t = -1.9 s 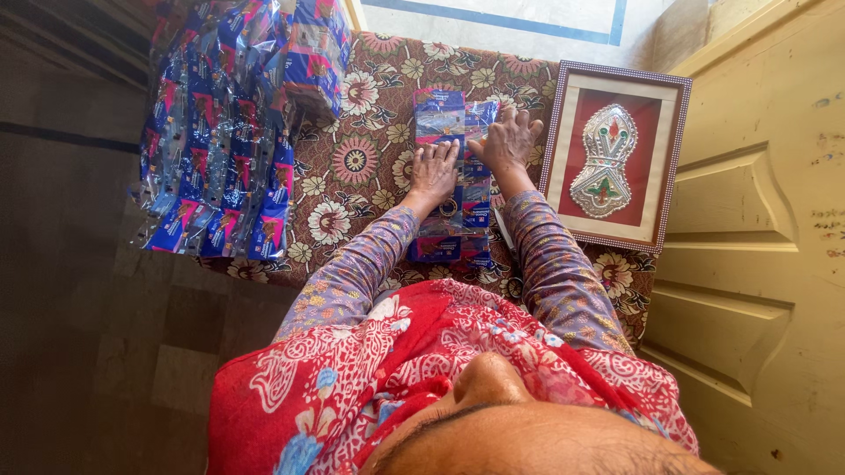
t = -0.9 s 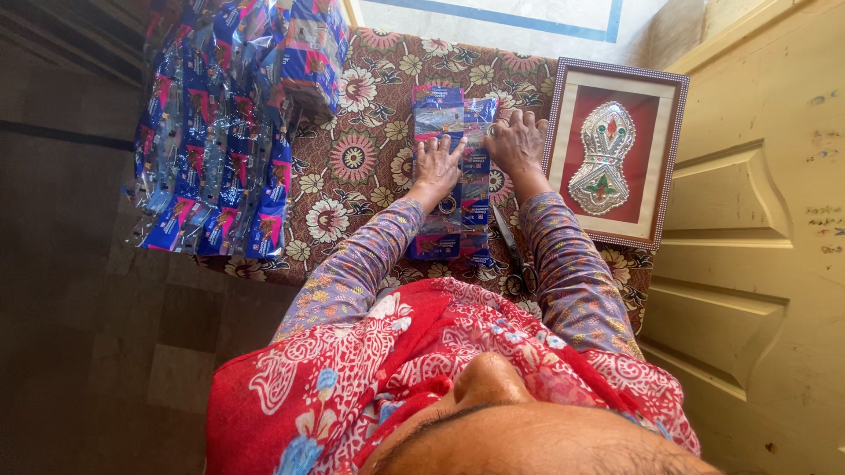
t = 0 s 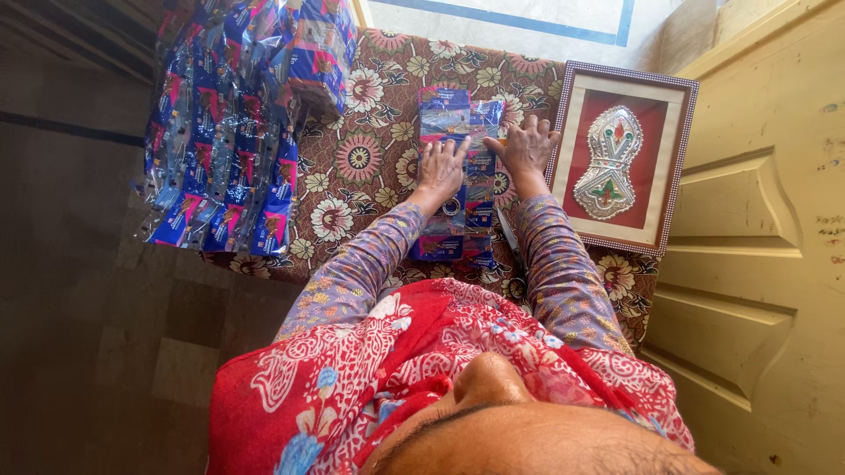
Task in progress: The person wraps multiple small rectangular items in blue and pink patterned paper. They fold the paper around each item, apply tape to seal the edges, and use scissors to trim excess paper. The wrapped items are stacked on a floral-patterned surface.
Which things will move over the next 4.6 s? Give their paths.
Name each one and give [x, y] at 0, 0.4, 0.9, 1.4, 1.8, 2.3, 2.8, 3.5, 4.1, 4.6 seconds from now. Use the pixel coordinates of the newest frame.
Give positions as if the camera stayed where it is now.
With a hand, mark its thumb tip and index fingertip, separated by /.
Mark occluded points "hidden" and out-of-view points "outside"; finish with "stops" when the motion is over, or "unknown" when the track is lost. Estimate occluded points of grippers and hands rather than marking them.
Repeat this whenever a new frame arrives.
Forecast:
yellow tape roll: hidden hidden [501, 144] [506, 145] [506, 145] [506, 145] [511, 137] [518, 127] stops
black-handled scissors: [512, 243] [512, 243] [512, 243] [512, 243] [512, 243] [512, 243] [521, 254] [517, 239] [511, 198] [506, 194]
left hand: [455, 162]/[467, 133] [457, 177]/[455, 144] [452, 179]/[446, 144] [455, 183]/[442, 146] [450, 179]/[438, 146] [484, 157]/[483, 142] [522, 144]/[522, 133] stops
right hand: [481, 141]/[511, 136] [487, 140]/[507, 142] [509, 143]/[510, 122] [487, 171]/[483, 145] [515, 181]/[521, 157] [528, 285]/[538, 280] [525, 286]/[537, 278] [514, 258]/[520, 254] [504, 222]/[516, 222] [498, 210]/[512, 211]

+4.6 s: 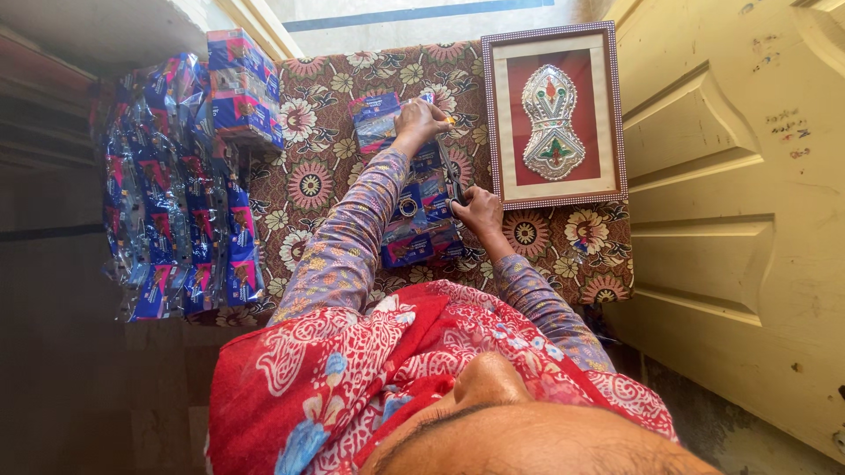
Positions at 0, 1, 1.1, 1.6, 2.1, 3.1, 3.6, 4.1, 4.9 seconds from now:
yellow tape roll: [448, 120] [428, 104] [408, 119] hidden hidden hidden hidden hidden hidden
black-handled scissors: [454, 185] [472, 214] [479, 224] [478, 232] hidden hidden hidden hidden [488, 255]
thin whitish tape ring: [408, 206] [408, 206] [408, 206] [408, 206] [408, 206] [408, 206] [408, 206] [408, 206] [360, 251]
left hand: [451, 127]/[444, 120] [415, 102]/[427, 100] [393, 109]/[408, 115] [378, 205]/[374, 203] [397, 197]/[377, 162] [396, 187]/[384, 151] [396, 187]/[382, 151] [396, 193]/[390, 179] [352, 256]/[349, 251]
right hand: [449, 202]/[464, 200] [475, 239]/[486, 237] [484, 249]/[493, 242] [484, 233]/[493, 232] [417, 181]/[415, 151] [415, 171]/[421, 140] [415, 173]/[431, 135] [437, 174]/[454, 155] [448, 240]/[458, 214]

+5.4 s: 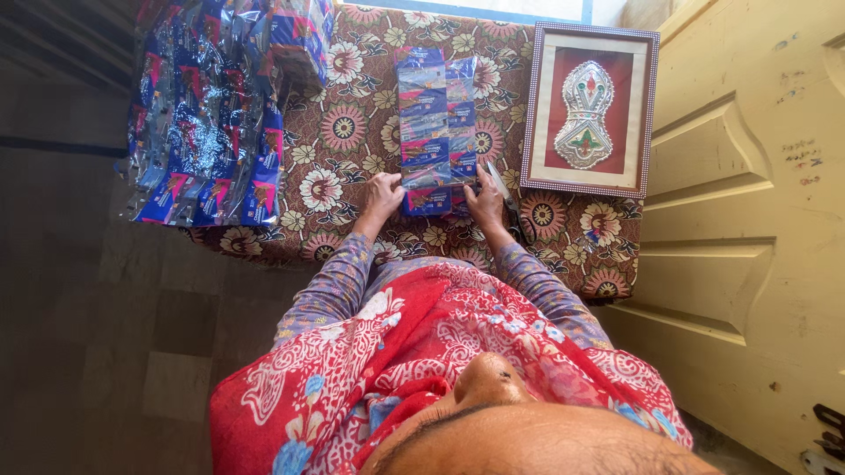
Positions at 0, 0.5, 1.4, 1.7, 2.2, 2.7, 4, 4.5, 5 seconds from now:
yellow tape roll: hidden hidden [388, 189] [398, 194] [410, 209] [425, 212] [482, 189] [477, 176] [480, 179]
blue and pink packet bundle: [437, 132] [435, 112] [446, 122] stops
left hand: [399, 186]/[401, 178] [400, 181]/[395, 156] [388, 172]/[397, 158] [393, 195]/[400, 173] [412, 216]/[408, 183] [417, 231]/[408, 191] [470, 197]/[471, 187] [461, 181]/[462, 169] [468, 177]/[472, 166]
right hand: [465, 186]/[479, 163] [465, 176]/[468, 137] [439, 188]/[438, 161] [547, 387]/[641, 403] [429, 216]/[437, 189] [429, 216]/[430, 202] [491, 192]/[494, 177] [477, 191]/[491, 164] [477, 196]/[493, 177]

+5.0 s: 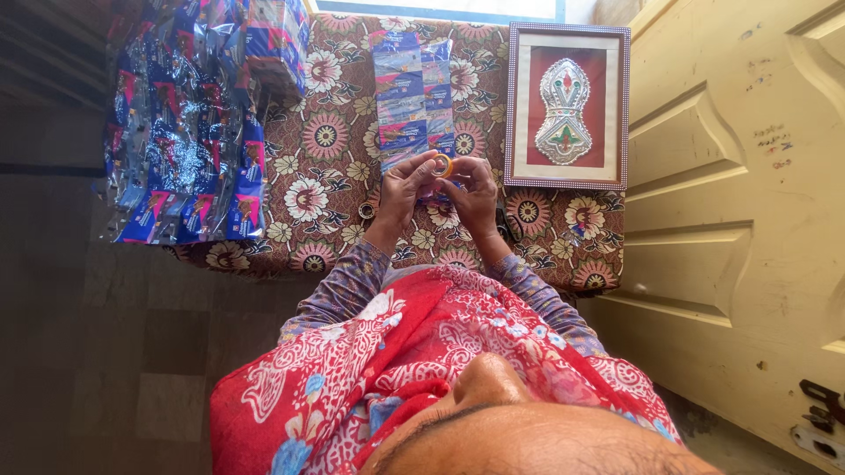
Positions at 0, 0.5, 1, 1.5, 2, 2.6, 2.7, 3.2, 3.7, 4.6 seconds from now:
yellow tape roll: [442, 165] [440, 166] [433, 154] [437, 157] [438, 154] [434, 154] [435, 154] [429, 151] [444, 157] [446, 165]
left hand: [430, 164]/[434, 153] [430, 158]/[432, 153] [438, 169]/[426, 139] [437, 175]/[436, 139] [435, 171]/[431, 137] [434, 169]/[428, 138] [434, 169]/[428, 138] [433, 164]/[427, 131] [432, 163]/[431, 140] [438, 159]/[433, 156]
right hand: [440, 181]/[454, 162] [435, 181]/[449, 166] [448, 166]/[453, 146] [444, 165]/[442, 146] [441, 167]/[445, 157] [440, 166]/[442, 161] [440, 165]/[447, 157] [443, 166]/[449, 154] [441, 172]/[447, 158] [442, 180]/[449, 164]

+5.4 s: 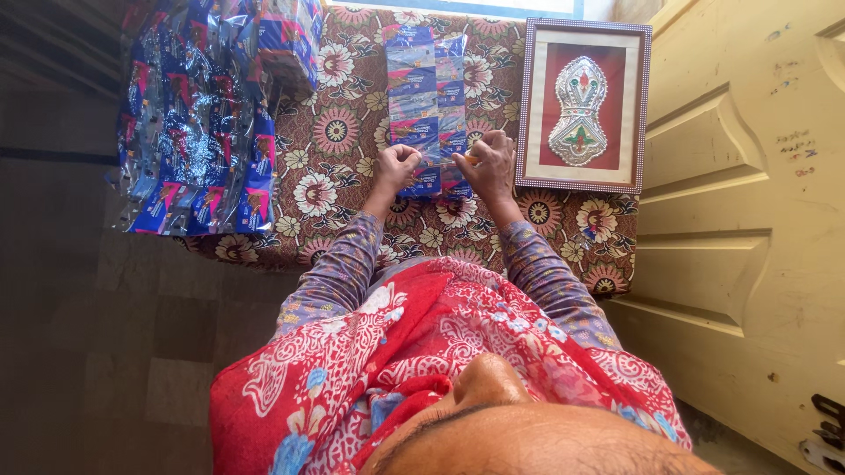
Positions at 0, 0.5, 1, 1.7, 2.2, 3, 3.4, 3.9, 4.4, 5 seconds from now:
yellow tape roll: [470, 158] [466, 152] [465, 149] hidden hidden [446, 155] hidden hidden hidden hidden
left hand: [419, 154]/[417, 158] [427, 156]/[434, 145] [433, 151]/[435, 149] [418, 157]/[408, 160] [418, 157]/[412, 161] [431, 179]/[428, 153] [432, 182]/[429, 152] [428, 180]/[428, 153] [424, 181]/[431, 152] [424, 184]/[441, 154]
right hand: [451, 157]/[473, 162] [446, 146]/[459, 155] [452, 145]/[462, 153] [434, 153]/[452, 147] [434, 155]/[451, 145] [435, 154]/[455, 146] [452, 145]/[466, 152] [456, 149]/[473, 156] [446, 151]/[472, 148] [447, 156]/[471, 143]

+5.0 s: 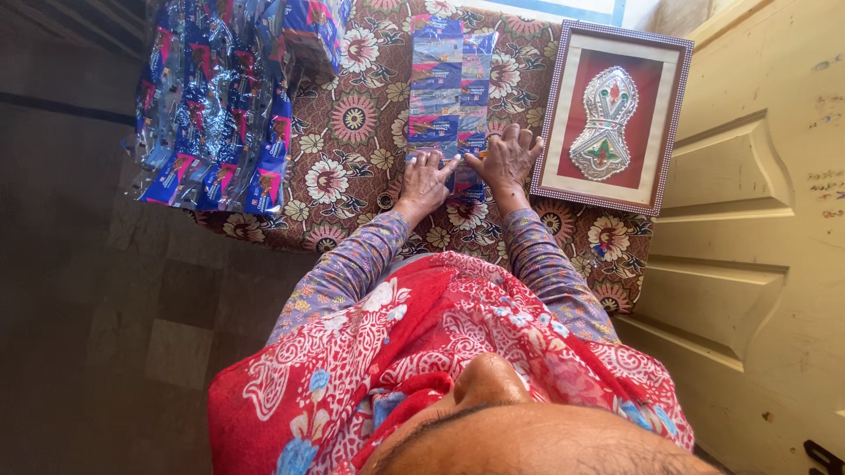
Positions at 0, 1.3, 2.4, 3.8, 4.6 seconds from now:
black-handled scissors: [513, 199] [513, 199] [513, 199] [519, 211] [506, 219]
left hand: [437, 184]/[458, 156] [455, 187]/[459, 154] [455, 169]/[477, 151] [499, 159]/[500, 152] [499, 160]/[501, 153]
right hand: [463, 158]/[490, 148] [476, 159]/[493, 152] [488, 157]/[498, 152] [515, 248]/[528, 241] [490, 242]/[503, 248]

